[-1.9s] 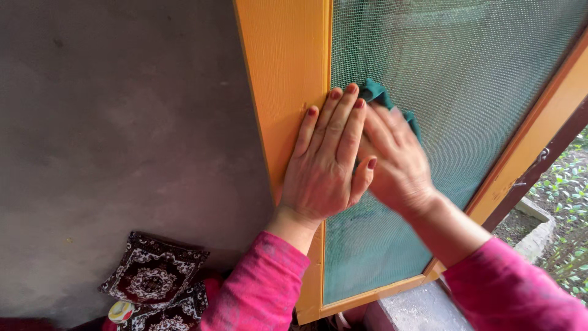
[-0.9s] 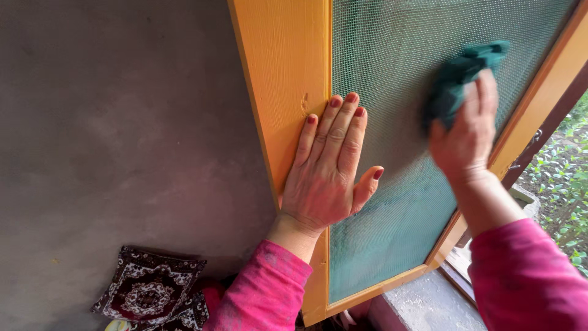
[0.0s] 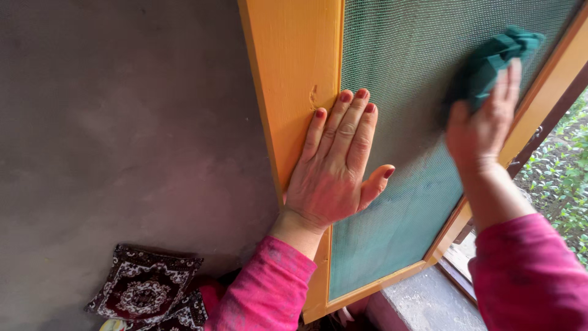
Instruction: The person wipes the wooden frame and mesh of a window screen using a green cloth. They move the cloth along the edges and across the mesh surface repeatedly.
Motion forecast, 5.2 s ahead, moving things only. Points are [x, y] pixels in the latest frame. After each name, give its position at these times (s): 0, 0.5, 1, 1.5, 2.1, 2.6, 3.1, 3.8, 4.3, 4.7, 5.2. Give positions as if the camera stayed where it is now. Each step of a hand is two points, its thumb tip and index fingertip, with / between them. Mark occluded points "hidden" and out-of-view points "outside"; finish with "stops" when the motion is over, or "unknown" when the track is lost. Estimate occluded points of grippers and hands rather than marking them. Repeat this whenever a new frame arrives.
green cloth: [494, 66] [402, 106] [533, 69] outside [382, 149] [381, 178] [415, 80] [489, 48] [435, 164] [443, 135] [532, 36]
left hand: [391, 164]/[368, 104] [398, 168]/[376, 112] [400, 161]/[380, 111] [401, 166]/[378, 119] [382, 205]/[345, 162] [379, 207]/[338, 168] [380, 205]/[347, 170] [379, 199]/[361, 164] [384, 198]/[366, 161] [393, 197]/[376, 162] [399, 195]/[384, 159]
right hand: [469, 104]/[493, 63] [370, 151]/[381, 111] [495, 105]/[532, 63] [443, 34]/outside [380, 172]/[364, 160] [363, 209]/[350, 194] [401, 112]/[396, 89] [466, 87]/[475, 56] [438, 177]/[425, 174] [445, 158]/[436, 152] [507, 77]/[517, 45]

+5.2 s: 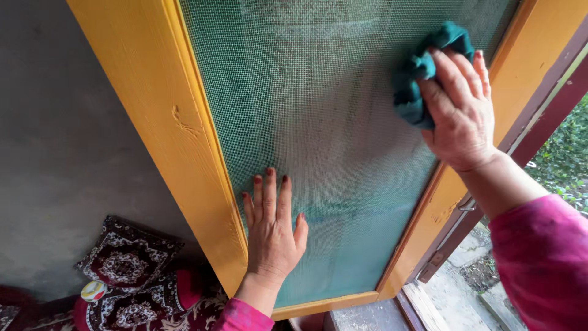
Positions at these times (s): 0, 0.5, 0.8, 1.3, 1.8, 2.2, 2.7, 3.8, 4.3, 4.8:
green cloth: [432, 74] [390, 164] [447, 39] [406, 80] [351, 160] [384, 19] [320, 181] [408, 221] [313, 253] [287, 270]
left hand: [302, 216]/[285, 179] [302, 203]/[284, 161] [296, 197]/[279, 156] [286, 198]/[273, 156] [282, 196]/[269, 151] [280, 199]/[268, 153] [272, 213]/[258, 165] [262, 285]/[250, 247] [261, 294]/[249, 257] [271, 296]/[259, 260]
right hand: [416, 113]/[414, 82] [399, 180]/[378, 173] [424, 78]/[424, 45] [422, 104]/[405, 98] [353, 185]/[331, 174] [404, 37]/outside [328, 196]/[309, 192] [391, 232]/[418, 214] [315, 271]/[314, 267] [278, 279]/[281, 262]

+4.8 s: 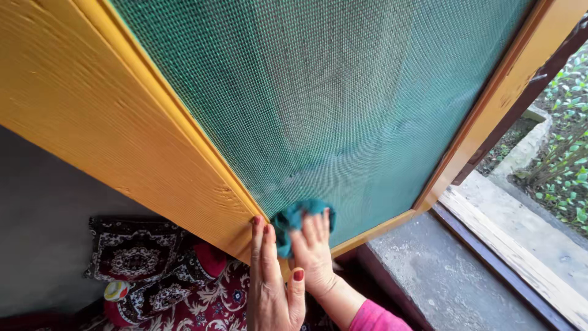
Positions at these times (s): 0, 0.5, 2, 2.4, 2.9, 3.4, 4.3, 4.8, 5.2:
green cloth: [301, 221] [387, 177] [356, 211] [330, 226] [381, 193] [437, 145] [469, 103] [477, 90] outside
left hand: [298, 266]/[264, 225] [291, 268]/[261, 233] [297, 268]/[276, 240] [297, 269]/[273, 242] [329, 269]/[306, 237] [344, 234]/[319, 206] [382, 211]/[365, 169] [364, 101]/[336, 12] [302, 70]/outside
right hand: [294, 234]/[291, 214] [363, 193]/[393, 171] [340, 224]/[365, 206] [322, 238]/[322, 231] [364, 208]/[377, 186] [416, 162]/[432, 138] [447, 129]/[480, 81] [456, 108]/[486, 64] outside

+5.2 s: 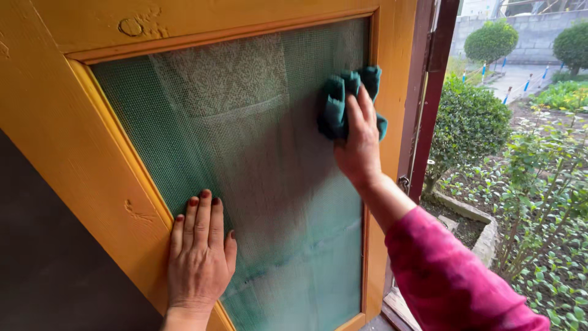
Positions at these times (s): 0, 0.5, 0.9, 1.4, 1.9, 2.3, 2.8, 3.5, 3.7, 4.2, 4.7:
green cloth: [349, 101] [347, 160] [341, 94] [307, 90] [291, 221] [262, 90] [250, 165] [226, 210] [170, 106] [213, 255] [177, 186]
left hand: [232, 234]/[216, 201] [231, 234]/[213, 202] [230, 238]/[213, 205] [231, 236]/[212, 204] [229, 239]/[210, 205] [228, 239]/[210, 207] [219, 247]/[203, 215] [177, 277]/[158, 243] [171, 276]/[153, 244] [172, 287]/[160, 251] [180, 295]/[165, 261]
right hand: [347, 135]/[348, 96] [346, 184]/[341, 149] [337, 126]/[332, 83] [314, 125]/[290, 95] [292, 240]/[277, 232] [266, 121]/[244, 94] [247, 187]/[232, 171] [218, 233]/[201, 225] [183, 138]/[147, 123] [207, 274]/[192, 267] [177, 211]/[162, 195]

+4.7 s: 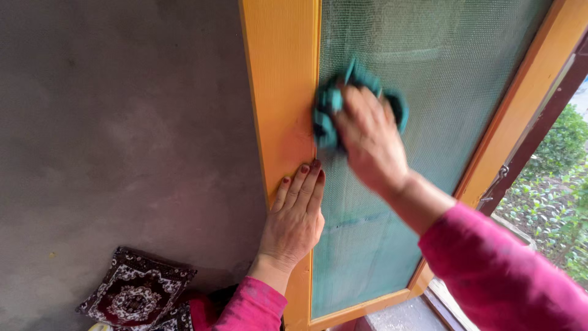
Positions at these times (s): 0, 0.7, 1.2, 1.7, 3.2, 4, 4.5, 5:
green cloth: [354, 106] [386, 99] [392, 167] [351, 185] [434, 209] [418, 231] [387, 245] [328, 277]
left hand: [318, 204]/[321, 171] [320, 218]/[321, 183] [314, 219]/[323, 186] [313, 227]/[321, 191] [316, 233]/[329, 200] [335, 290]/[324, 256] [336, 293]/[320, 261] [331, 304]/[317, 273]
right hand: [345, 129]/[337, 110] [380, 122]/[377, 89] [396, 181]/[387, 178] [341, 211]/[346, 178] [412, 221]/[440, 203] [399, 239]/[413, 224] [387, 256]/[386, 245] [318, 296]/[319, 279]

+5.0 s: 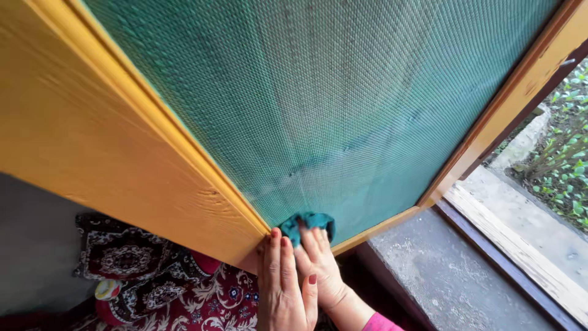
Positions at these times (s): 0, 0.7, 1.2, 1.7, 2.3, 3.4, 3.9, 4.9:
green cloth: [307, 227] [301, 239] [370, 205] [367, 212] [342, 239] [470, 149] outside hidden
left hand: [313, 274]/[283, 238] [304, 278]/[277, 246] [301, 277]/[278, 247] [300, 278]/[280, 248] [303, 280]/[284, 250] [403, 220]/[400, 168] unknown
right hand: [297, 255]/[294, 235] [290, 263]/[286, 246] [356, 214]/[368, 197] [360, 220]/[370, 205] [325, 248]/[339, 230] [444, 164]/[487, 138] unknown

